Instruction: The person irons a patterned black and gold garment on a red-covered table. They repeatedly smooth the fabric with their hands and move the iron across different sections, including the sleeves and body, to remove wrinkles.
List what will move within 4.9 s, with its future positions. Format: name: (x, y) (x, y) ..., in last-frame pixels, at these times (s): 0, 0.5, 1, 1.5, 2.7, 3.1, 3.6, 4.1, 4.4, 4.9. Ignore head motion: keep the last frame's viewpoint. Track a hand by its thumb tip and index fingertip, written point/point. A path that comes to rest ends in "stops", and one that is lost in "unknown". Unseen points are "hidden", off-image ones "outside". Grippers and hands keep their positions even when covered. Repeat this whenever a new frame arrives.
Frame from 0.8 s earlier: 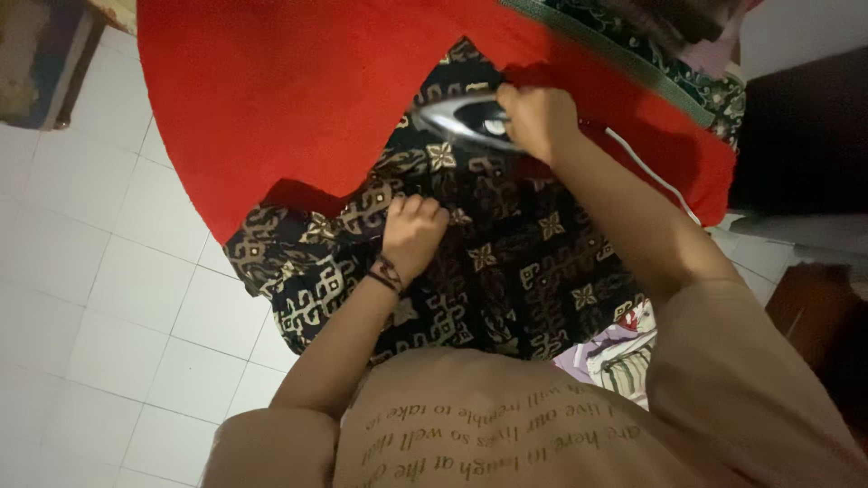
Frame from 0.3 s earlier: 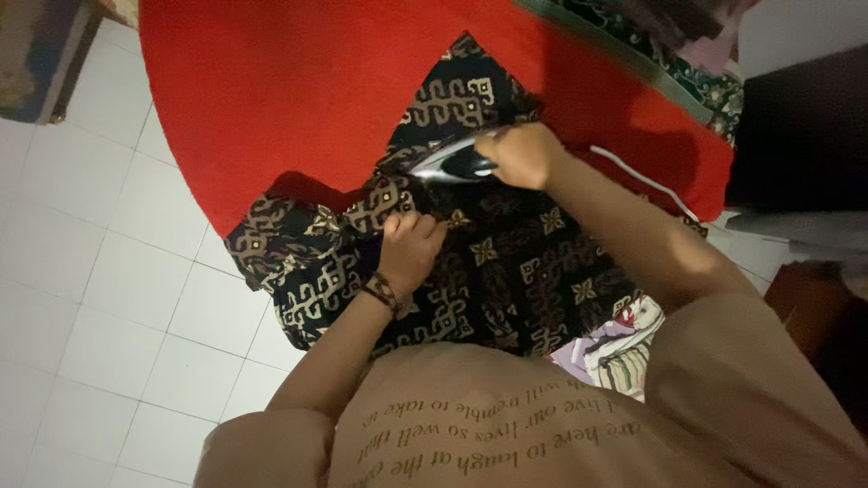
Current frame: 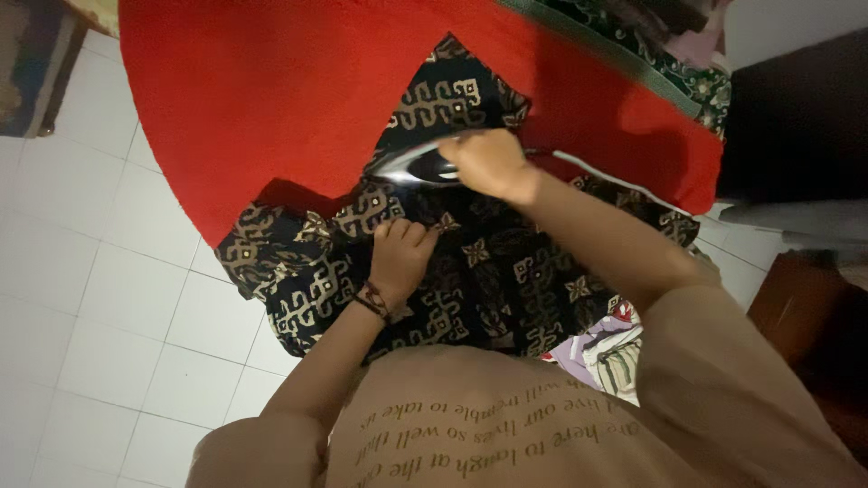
silver and black clothes iron: (437, 161) (461, 164) (420, 148) (506, 127) (423, 152) (545, 79) (568, 236) (509, 205) (515, 215) (485, 187)
black and gold patterned shirt: (461, 251) (461, 249) (461, 249) (461, 249) (461, 249) (461, 249) (457, 234) stops
left hand: (428, 241)/(436, 233) (405, 228)/(400, 228) (368, 214)/(365, 206) (391, 196)/(390, 190) (371, 186)/(366, 178) (367, 110)/(348, 90) (420, 44)/(407, 9) (399, 52)/(374, 56) (378, 115)/(367, 115) (363, 100)/(362, 95)
right hand: (461, 161)/(445, 150) (491, 161)/(478, 151) (448, 138)/(446, 131) (539, 127)/(542, 115) (452, 143)/(453, 136) (565, 75)/(590, 61) (595, 250)/(602, 228) (534, 225)/(535, 208) (539, 232)/(540, 213) (506, 197)/(515, 181)

